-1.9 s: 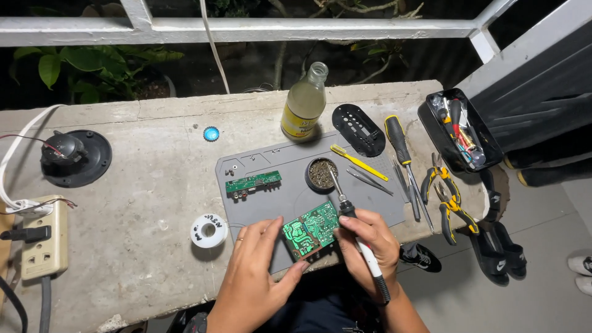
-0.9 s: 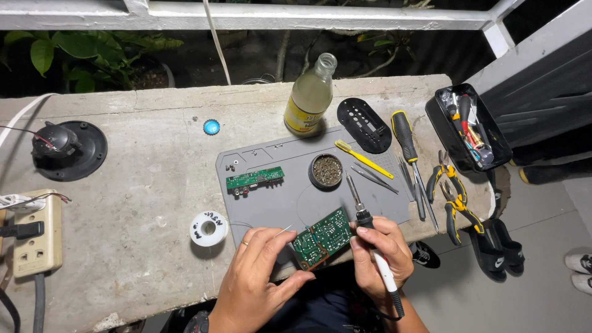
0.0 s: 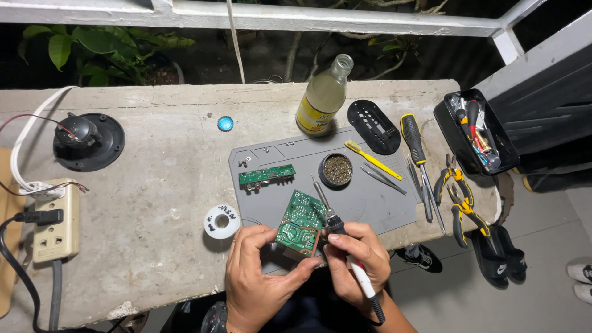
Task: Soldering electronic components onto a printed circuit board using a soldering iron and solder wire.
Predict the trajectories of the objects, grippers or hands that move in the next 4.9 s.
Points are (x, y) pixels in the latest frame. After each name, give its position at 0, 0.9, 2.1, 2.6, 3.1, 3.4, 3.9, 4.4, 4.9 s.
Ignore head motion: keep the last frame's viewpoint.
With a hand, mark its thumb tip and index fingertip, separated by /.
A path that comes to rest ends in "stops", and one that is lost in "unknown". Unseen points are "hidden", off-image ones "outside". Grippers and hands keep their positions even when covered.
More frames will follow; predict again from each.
white and black soldering iron: (346, 246) (358, 244) (398, 213) (412, 212) (411, 216) (411, 216) (408, 216) (410, 221) (390, 231)
large green circuit board: (302, 225) (314, 227) (317, 215) stops
thin solder wire: (259, 228) (268, 234) (291, 222) (302, 197) (309, 186) (319, 176) (317, 175) (261, 230) (261, 230)
left hand: (318, 259)/(274, 234) (321, 261)/(296, 250) (294, 221)/(297, 218) (318, 193)/(312, 198) (323, 183)/(320, 185) (333, 177)/(329, 175) (331, 175)/(324, 178) (303, 235)/(299, 235) (298, 246)/(296, 250)
right hand: (329, 246)/(332, 238) (339, 244)/(346, 235) (384, 210)/(400, 202) (402, 208)/(407, 199) (399, 210)/(404, 201) (398, 210)/(403, 201) (396, 210)/(400, 201) (409, 216)/(399, 214) (385, 228)/(378, 225)

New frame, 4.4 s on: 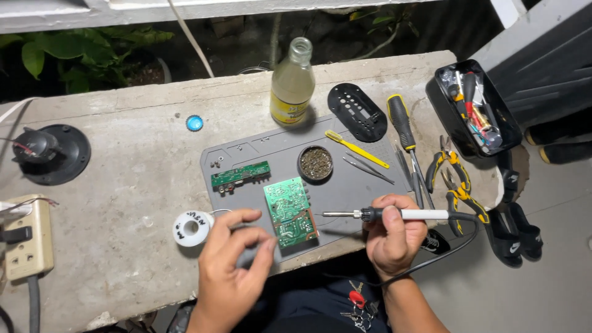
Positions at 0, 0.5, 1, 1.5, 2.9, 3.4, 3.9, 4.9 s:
white and black soldering iron: (393, 215) (369, 227) (368, 228) (368, 228) (374, 218) (375, 216) (375, 216) (376, 223)
thin solder wire: (236, 213) (236, 213) (236, 213) (236, 213) (236, 213) (236, 213) (236, 213) (284, 244)
left hand: (269, 239)/(266, 239) (267, 250)/(266, 254) (271, 247)/(268, 250) (271, 247)/(269, 250) unknown
right hand: (391, 209)/(382, 207) (363, 224)/(357, 221) (360, 225)/(354, 223) (358, 224)/(353, 223) (371, 208)/(363, 212) (370, 208)/(362, 211) (367, 208)/(360, 211) (371, 218)/(365, 219)

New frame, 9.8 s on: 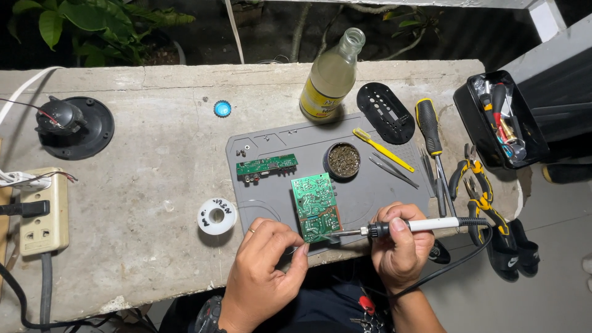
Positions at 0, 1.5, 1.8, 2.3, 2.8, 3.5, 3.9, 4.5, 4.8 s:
thin solder wire: (308, 243) (296, 252) (296, 251) (295, 251) (291, 249) (291, 251) (292, 250) stops
left hand: (302, 243)/(299, 248) (288, 252)/(286, 258) (289, 253)/(287, 259) (289, 252)/(287, 259) (285, 250)/(283, 256) stops

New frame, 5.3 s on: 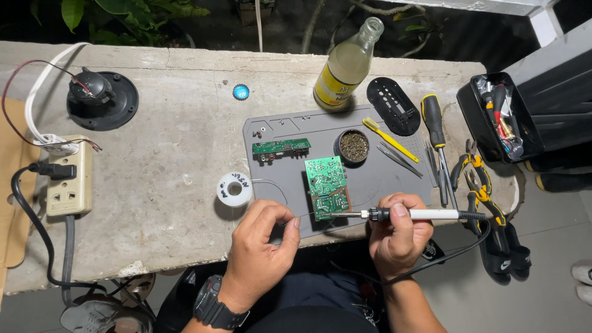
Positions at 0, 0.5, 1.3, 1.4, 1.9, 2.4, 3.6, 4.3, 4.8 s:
white and black soldering iron: (401, 215) (395, 214) (394, 214) (394, 214) (394, 213) (405, 190) (392, 192) (400, 191) (403, 189)
thin solder wire: (300, 216) (303, 219) (304, 220) (304, 220) (302, 218) (303, 216) (305, 214) (304, 210) (306, 202)
left hand: (293, 220)/(291, 224) (296, 221)/(294, 226) (297, 221)/(295, 228) (297, 222)/(295, 227) (294, 220)/(294, 225) (296, 220)/(295, 224) (298, 218)/(297, 222) (297, 213)/(296, 217) (300, 206)/(298, 210)
right hand: (397, 207)/(390, 208) (393, 207)/(385, 209) (391, 207)/(383, 209) (390, 207)/(383, 209) (390, 207)/(383, 209) (400, 183)/(390, 189) (386, 186)/(377, 190) (396, 183)/(386, 188) (396, 182)/(387, 186)

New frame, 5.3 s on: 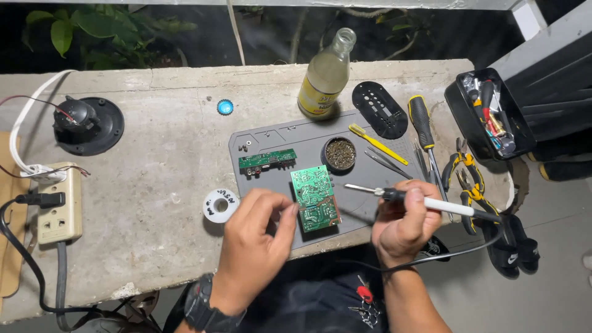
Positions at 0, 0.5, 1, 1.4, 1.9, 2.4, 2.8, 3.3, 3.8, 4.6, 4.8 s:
white and black soldering iron: (416, 200) (440, 190) (440, 192) (437, 192) (411, 175) (414, 180) (397, 200) (384, 202) (380, 204) stops
thin solder wire: (298, 204) (336, 141) (340, 145) (338, 146) (299, 194) (283, 207) stops
left hand: (292, 205)/(289, 209) (323, 151)/(320, 151) (325, 154)/(323, 159) (326, 150)/(324, 153) (293, 196)/(290, 202) (277, 210)/(275, 213) (275, 213)/(272, 217) (275, 211)/(271, 214) stops
right hand: (415, 192)/(408, 192) (448, 181)/(437, 181) (447, 182)/(435, 180) (438, 180)/(428, 180) (398, 165)/(396, 167) (410, 172)/(405, 173) (394, 193)/(386, 194) (384, 195)/(377, 199) (381, 195)/(375, 199) (377, 198)/(372, 201) (376, 198)/(372, 201)

